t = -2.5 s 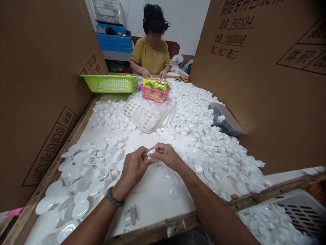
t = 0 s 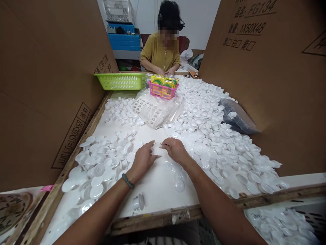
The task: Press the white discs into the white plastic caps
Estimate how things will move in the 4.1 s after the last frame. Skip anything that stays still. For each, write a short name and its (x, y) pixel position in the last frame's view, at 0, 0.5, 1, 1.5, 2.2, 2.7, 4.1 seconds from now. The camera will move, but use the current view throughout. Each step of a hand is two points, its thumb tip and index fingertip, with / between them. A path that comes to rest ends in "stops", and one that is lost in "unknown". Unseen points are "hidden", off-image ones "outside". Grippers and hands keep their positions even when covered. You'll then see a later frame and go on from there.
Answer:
white plastic disc: (159, 146) (155, 149) (155, 149) (156, 151) (158, 152) (156, 151) hidden
left hand: (159, 154)/(155, 141) (156, 153)/(157, 148) (156, 149)/(154, 149) (155, 149)/(151, 151) (158, 153)/(151, 153) (158, 153)/(157, 148) (163, 132)/(168, 129)
right hand: (162, 145)/(161, 147) (161, 152)/(158, 157) (157, 148)/(155, 145) (156, 156)/(159, 155) (155, 157)/(158, 153) (162, 169)/(162, 153) (162, 150)/(169, 151)

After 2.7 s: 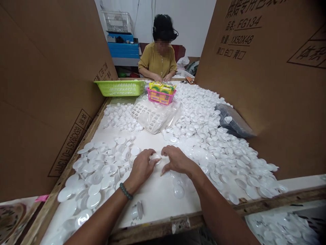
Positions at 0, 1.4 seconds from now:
left hand: (158, 159)/(156, 154) (162, 138)/(167, 134)
right hand: (161, 176)/(162, 158) (162, 155)/(168, 156)

